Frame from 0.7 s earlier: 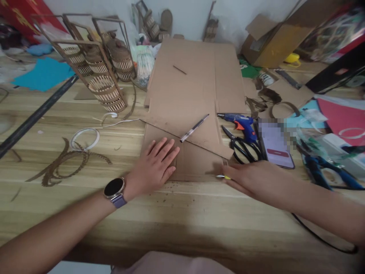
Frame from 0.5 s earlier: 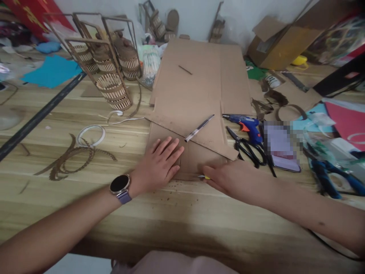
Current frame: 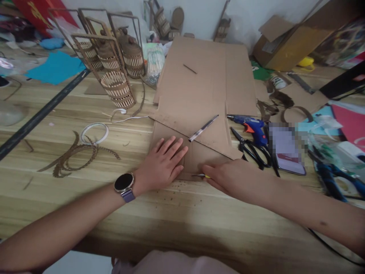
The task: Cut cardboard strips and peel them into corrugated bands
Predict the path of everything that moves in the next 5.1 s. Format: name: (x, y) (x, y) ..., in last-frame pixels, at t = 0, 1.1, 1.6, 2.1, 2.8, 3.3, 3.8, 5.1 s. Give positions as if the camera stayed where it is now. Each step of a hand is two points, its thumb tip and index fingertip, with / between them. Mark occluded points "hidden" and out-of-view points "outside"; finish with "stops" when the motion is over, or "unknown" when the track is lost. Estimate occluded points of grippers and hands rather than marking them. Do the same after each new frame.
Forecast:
yellow and black utility knife: (206, 177) hidden hidden (226, 178) (184, 172) (181, 172) (179, 172) hidden
left hand: (182, 166)/(186, 149) (181, 166)/(186, 149) (181, 166)/(186, 149) (176, 161)/(183, 149) (176, 161)/(184, 149) (177, 162)/(184, 150) stops

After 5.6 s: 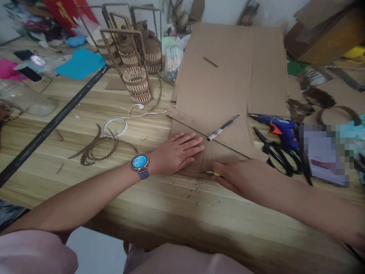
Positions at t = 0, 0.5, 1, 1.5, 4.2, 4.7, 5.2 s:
yellow and black utility knife: (216, 174) (204, 173) (242, 180) hidden hidden hidden (183, 173)
left hand: (193, 159)/(203, 148) (194, 159)/(203, 148) (195, 161)/(203, 149) (198, 156)/(205, 146) (198, 157)/(210, 146) stops
right hand: (218, 175)/(222, 177) (206, 173)/(209, 175) (241, 179)/(237, 179) unknown

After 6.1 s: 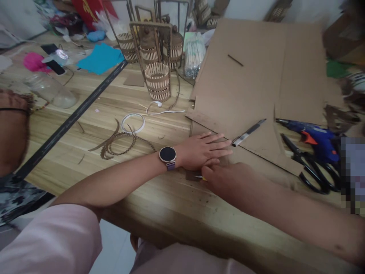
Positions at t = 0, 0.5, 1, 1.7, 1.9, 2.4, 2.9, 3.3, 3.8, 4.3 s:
yellow and black utility knife: (203, 178) (198, 177) (198, 177) (232, 185) (242, 173) (264, 144) (284, 148) stops
left hand: (218, 161)/(230, 152) (217, 161)/(231, 152) (217, 161)/(230, 152) (218, 162)/(230, 152) (217, 161)/(229, 151) (217, 159)/(220, 147) (196, 170)/(196, 156) (205, 178)/(208, 162) (201, 182)/(202, 168) (192, 176)/(197, 158)
right hand: (215, 178)/(213, 176) (219, 175)/(211, 177) (217, 177)/(210, 177) (250, 187)/(241, 190) unknown

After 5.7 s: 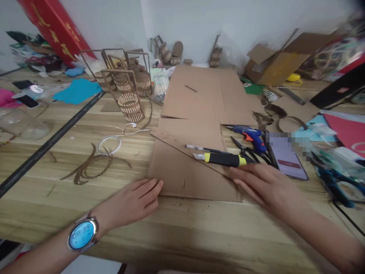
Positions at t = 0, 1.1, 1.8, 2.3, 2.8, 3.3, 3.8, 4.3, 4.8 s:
yellow and black utility knife: (222, 158) (248, 177) (258, 203) (281, 207) (301, 234) (287, 224) (283, 216) (269, 215) (268, 209)
small cardboard sheet: (191, 161) (192, 161) (192, 161) (192, 161) (192, 161) (192, 161) (195, 156) stops
left hand: (150, 198)/(154, 199) (141, 200)/(156, 198) (142, 200)/(156, 198) (141, 200)/(156, 197) (184, 199)/(186, 192) (191, 202)/(207, 200) (193, 194)/(209, 193) (213, 200)/(227, 198) (213, 197)/(226, 194)
right hand: (236, 181)/(226, 169) (247, 164)/(236, 169) (263, 202)/(244, 196) (288, 215)/(265, 203) (307, 251)/(289, 215) (292, 237)/(274, 208) (288, 226)/(270, 202) (273, 224)/(257, 200) (276, 220)/(260, 199)

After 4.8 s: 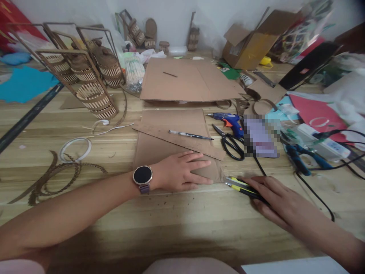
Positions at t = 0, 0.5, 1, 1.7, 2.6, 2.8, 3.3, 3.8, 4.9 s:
yellow and black utility knife: (246, 190) (247, 187) (248, 190) (248, 192) (245, 193) (246, 196) (243, 195) (243, 188) (242, 182)
left hand: (197, 188)/(209, 182) (200, 181)/(211, 176) (200, 180)/(211, 176) (200, 181)/(211, 169) (202, 175)/(210, 167) (202, 175)/(210, 166) (201, 174)/(210, 166) (192, 172)/(201, 163) (188, 171)/(197, 162)
right hand: (253, 198)/(239, 181) (250, 196)/(241, 179) (252, 200)/(243, 180) (250, 202)/(241, 182) (249, 204)/(240, 184) (249, 206)/(239, 185) (248, 208)/(238, 186) (244, 196)/(236, 178) (247, 192)/(238, 175)

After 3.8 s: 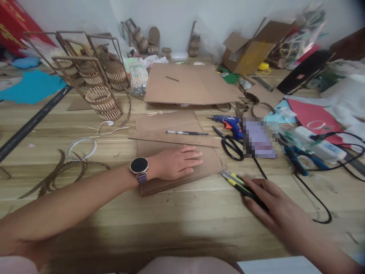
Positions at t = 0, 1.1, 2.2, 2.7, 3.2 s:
yellow and black utility knife: (243, 188) (242, 182) (241, 167) (223, 166) (200, 185)
small cardboard sheet: (175, 148) (174, 148) (178, 150) (166, 144) (136, 126)
long cardboard strip: (174, 139) (174, 139) (174, 139) (165, 119) (179, 108)
pen: (187, 132) (187, 132) (187, 132) (177, 121) hidden
left hand: (194, 172)/(203, 163) (189, 170)/(199, 162) (136, 170)/(135, 159) (131, 158)/(152, 151) (139, 148)/(137, 142)
right hand: (245, 195)/(237, 178) (247, 191)/(238, 175) (243, 175)/(236, 162) (224, 173)/(217, 162) (205, 189)/(191, 177)

